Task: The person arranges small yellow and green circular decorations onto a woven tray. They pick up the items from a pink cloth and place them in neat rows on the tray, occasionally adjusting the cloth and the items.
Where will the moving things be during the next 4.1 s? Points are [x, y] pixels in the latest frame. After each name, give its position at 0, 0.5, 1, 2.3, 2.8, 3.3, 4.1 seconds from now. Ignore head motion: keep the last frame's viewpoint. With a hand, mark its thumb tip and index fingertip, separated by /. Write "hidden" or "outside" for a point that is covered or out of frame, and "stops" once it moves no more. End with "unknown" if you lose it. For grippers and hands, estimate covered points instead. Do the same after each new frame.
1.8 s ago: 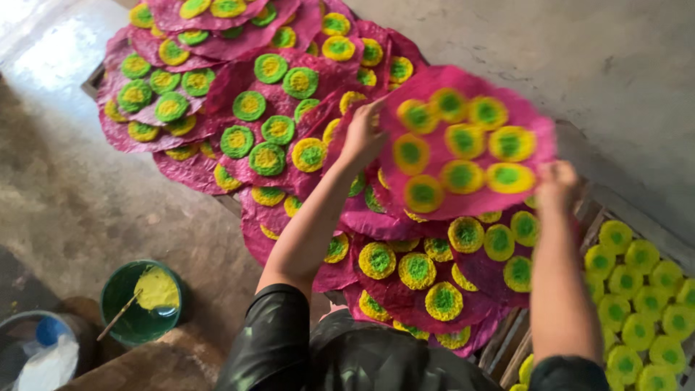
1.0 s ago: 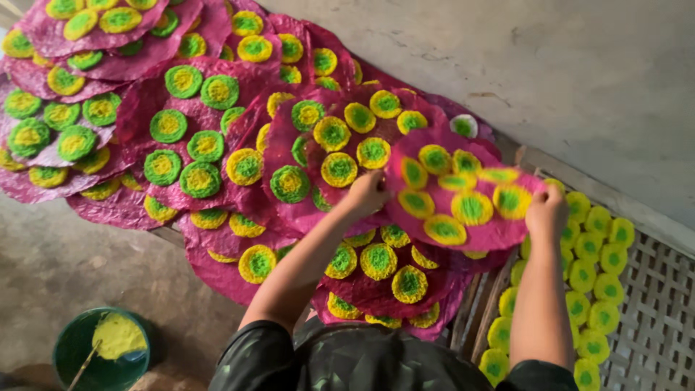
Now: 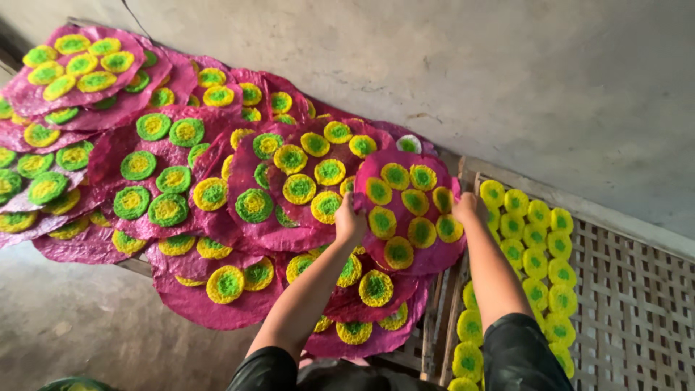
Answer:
bright pink round sheet: [410, 212] [429, 240] outside outside stops
dark magenta round sheet: hidden [421, 318] outside hidden hidden hidden hidden
yellow and green disc: [379, 191] [401, 194] [532, 342] [613, 378] [621, 373] [591, 350] [580, 295]
yellow and green disc: [395, 176] [426, 203] [572, 360] [657, 373] [641, 344] [620, 282] [619, 245]
yellow and green disc: [424, 177] [452, 199] [575, 343] [683, 385] stops
yellow and green disc: [443, 200] [479, 226] [609, 376] outside stops
yellow and green disc: [415, 202] [431, 233] [557, 375] outside stops
yellow and green disc: [382, 223] [397, 237] [528, 387] outside stops
yellow and green disc: [421, 232] [427, 272] outside outside stops
yellow and green disc: [450, 228] [474, 268] outside outside stops
yellow and green disc: [399, 252] [393, 288] outside outside stops
left hand: [361, 209]/[353, 193] [387, 212]/[385, 187] [516, 355]/[515, 329] outside/[600, 379] [599, 370]/[589, 358] [573, 344]/[564, 333] [560, 291]/[547, 283]
right hand: [451, 199]/[461, 192] [502, 239]/[509, 233] [644, 387]/[654, 380] [622, 377]/[630, 365] [629, 331]/[619, 323] [608, 275]/[603, 262] [596, 265]/[579, 261]

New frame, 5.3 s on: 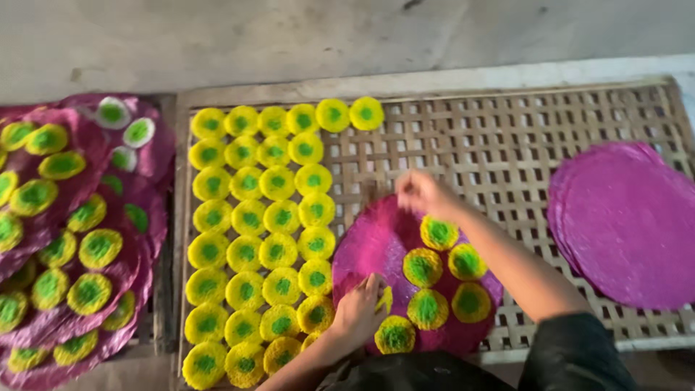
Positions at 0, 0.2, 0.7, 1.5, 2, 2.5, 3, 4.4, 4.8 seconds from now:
bright pink round sheet: [417, 280] [424, 280] [432, 279] [432, 276] [420, 270] stops
yellow and green disc: [439, 230] [439, 230] [439, 230] [439, 230] [439, 230] [442, 216] [436, 221] [433, 104] [433, 104]
yellow and green disc: [422, 267] [422, 267] [422, 267] [422, 267] [422, 267] [431, 255] [435, 270] [352, 144] [335, 139]
yellow and green disc: [380, 301] [406, 300] [444, 278] [406, 110] [403, 104] stops
yellow and green disc: [394, 336] [400, 344] [416, 331] [441, 312] stops
left hand: [385, 307]/[382, 288] [412, 302]/[404, 284] [401, 296]/[401, 275] [364, 282]/[361, 252] [362, 261]/[357, 233] [426, 256]/[425, 235] [431, 271]/[434, 262] [345, 181]/[341, 162] [329, 195]/[326, 181]
right hand: [403, 200]/[405, 197] [430, 280]/[425, 298] [446, 271]/[434, 264] [412, 108]/[413, 97] [418, 182]/[415, 164] [449, 233]/[439, 221] [448, 233]/[441, 224] [357, 146]/[351, 140] [338, 144]/[343, 125]

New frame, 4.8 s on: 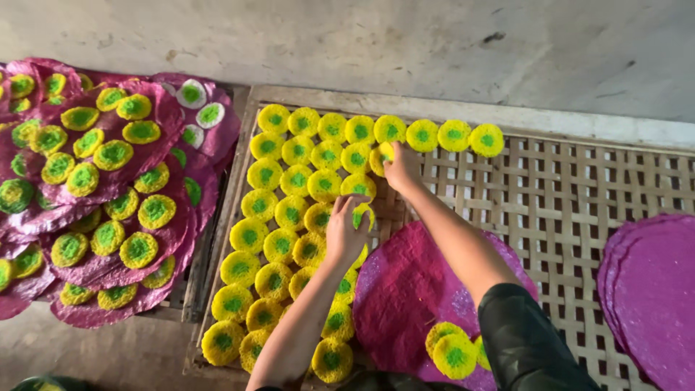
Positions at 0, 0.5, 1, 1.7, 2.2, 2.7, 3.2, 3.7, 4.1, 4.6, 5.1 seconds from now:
yellow and green disc: [506, 306] [506, 306] [509, 289] [449, 184] [414, 164] stops
yellow and green disc: [443, 339] [443, 339] [443, 339] [443, 339] [443, 339] [443, 339] [443, 339] [443, 339] [461, 340] [461, 353] [445, 361]
yellow and green disc: [485, 352] [485, 352] [485, 352] [485, 352] [485, 352] [485, 352] [485, 352] [485, 352] [503, 335] [497, 338] [542, 341]
yellow and green disc: [455, 356] [455, 356] [474, 356] [411, 289] [385, 250] [438, 184] [451, 162] [443, 168] stops
left hand: [368, 214]/[367, 200] [461, 305]/[470, 282] [464, 349]/[472, 337] [410, 288]/[413, 279] [380, 245]/[382, 234] [424, 175]/[424, 168] [436, 161]/[434, 148] [455, 320]/[469, 301] [458, 343]/[469, 327] [459, 345]/[466, 332] [437, 361]/[444, 354]
right hand: [384, 162]/[392, 145] [485, 264]/[494, 248] [491, 308]/[497, 296] [454, 180]/[452, 166] [415, 163]/[424, 141] [443, 183]/[443, 178] [457, 161]/[462, 150] [508, 302]/[516, 287] [491, 357]/[499, 343] [487, 358]/[498, 339] [567, 351]/[565, 341]

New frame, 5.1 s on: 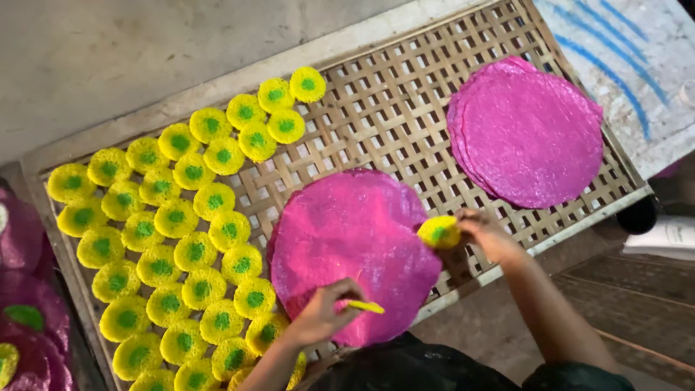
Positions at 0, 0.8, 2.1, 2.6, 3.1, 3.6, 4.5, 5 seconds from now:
bright pink round sheet: [355, 256] [355, 256] [355, 256] [357, 246] [372, 245] [527, 100] [516, 133] [516, 133]
dark magenta round sheet: hidden [333, 267] [333, 267] [333, 267] [333, 267] [338, 241] [383, 247] [383, 247]
yellow and green disc: [364, 306] [320, 272] [242, 183] [227, 179] stops
yellow and green disc: [439, 231] [326, 115] [301, 108] stops
yellow and green disc: hidden hidden hidden hidden hidden [301, 202] [343, 214] [343, 214]
yellow and green disc: hidden hidden hidden hidden hidden [336, 183] [374, 189] [374, 189]
yellow and green disc: hidden hidden hidden hidden hidden [380, 203] [427, 199] [412, 194]
yellow and green disc: hidden hidden hidden hidden hidden [295, 244] [345, 253] [345, 253]
yellow and green disc: hidden hidden hidden hidden hidden [335, 222] [374, 218] [390, 216]
yellow and green disc: hidden hidden hidden hidden hidden [387, 235] [432, 235] [432, 235]
yellow and green disc: hidden hidden [295, 307] [295, 307] [295, 307] [297, 289] [348, 296] [348, 296]
yellow and green disc: hidden hidden hidden hidden hidden [328, 265] [380, 272] [380, 272]
yellow and green disc: hidden hidden hidden hidden hidden [364, 275] [421, 272] [421, 272]
left hand: [357, 310]/[360, 301] [318, 272]/[317, 262] [269, 284]/[256, 268] [294, 309]/[283, 282] [310, 306]/[291, 273] [425, 264]/[413, 236] [436, 233]/[422, 216] [409, 233]/[401, 219]
right hand: [458, 227]/[453, 220] [332, 109]/[332, 99] [250, 182]/[247, 162] [399, 190]/[417, 172] [436, 202]/[450, 185] [582, 117]/[614, 110] [453, 200]/[450, 187] [419, 206]/[415, 199]

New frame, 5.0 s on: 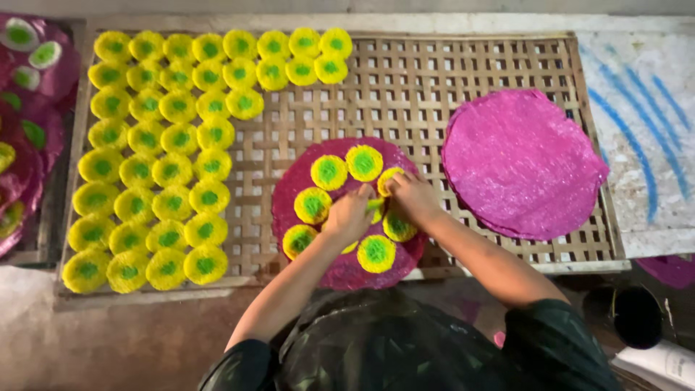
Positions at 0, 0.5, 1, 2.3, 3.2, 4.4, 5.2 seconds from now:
yellow and green disc: [391, 181] [383, 138] [279, 112] [260, 105] stops
yellow and green disc: [313, 205] [313, 205] [313, 205] [301, 210] [337, 120] [311, 96] [311, 96]
yellow and green disc: [372, 206] [289, 213] [226, 208] [288, 100] stops
yellow and green disc: [301, 241] [301, 241] [301, 241] [301, 241] [301, 241] [245, 163] [224, 132]
left hand: [372, 211]/[370, 197] [281, 212]/[281, 201] [210, 203]/[210, 189] [296, 212]/[293, 195] [284, 215]/[284, 194] [232, 182]/[225, 167] [244, 197]/[245, 185]
right hand: [395, 197]/[393, 188] [391, 136]/[395, 123] [286, 109]/[289, 95] [302, 148]/[304, 133] [337, 121]/[341, 121] [263, 161]/[266, 164] [278, 154]/[280, 138]

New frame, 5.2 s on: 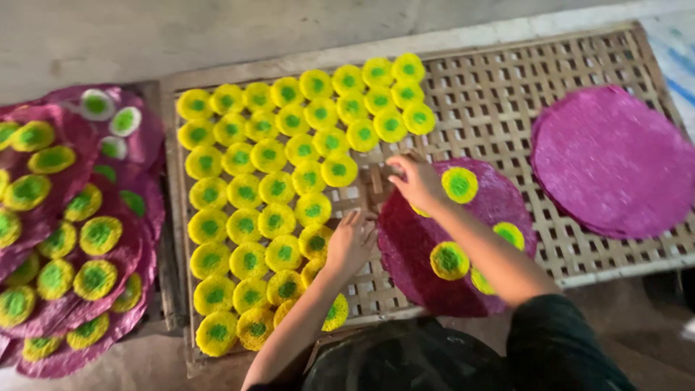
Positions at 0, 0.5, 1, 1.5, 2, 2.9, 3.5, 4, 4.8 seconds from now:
yellow and green disc: [424, 204] [420, 194] [368, 184] [347, 189] stops
yellow and green disc: [458, 185] [458, 185] [458, 185] [458, 185] [453, 179] [346, 223] [348, 213] stops
yellow and green disc: [507, 238] [507, 238] [507, 238] [507, 238] [507, 238] [507, 238] [507, 227] [508, 219] [348, 252]
yellow and green disc: [450, 261] [450, 261] [450, 261] [450, 261] [450, 261] [450, 261] [450, 261] [467, 258] [317, 300]
left hand: [376, 232]/[374, 219] [409, 249]/[414, 234] [355, 238]/[352, 226] [360, 239]/[359, 227] [399, 263]/[404, 253] [314, 240]/[312, 230] [432, 261]/[436, 237] [456, 257]/[459, 244] [314, 305]/[303, 296]
right hand: [388, 181]/[389, 165] [432, 202]/[433, 196] [374, 183]/[374, 171] [386, 190]/[389, 172] [454, 194]/[457, 188] [351, 220]/[352, 204] [474, 222]/[482, 207] [503, 228]/[510, 219] [355, 244]/[351, 228]

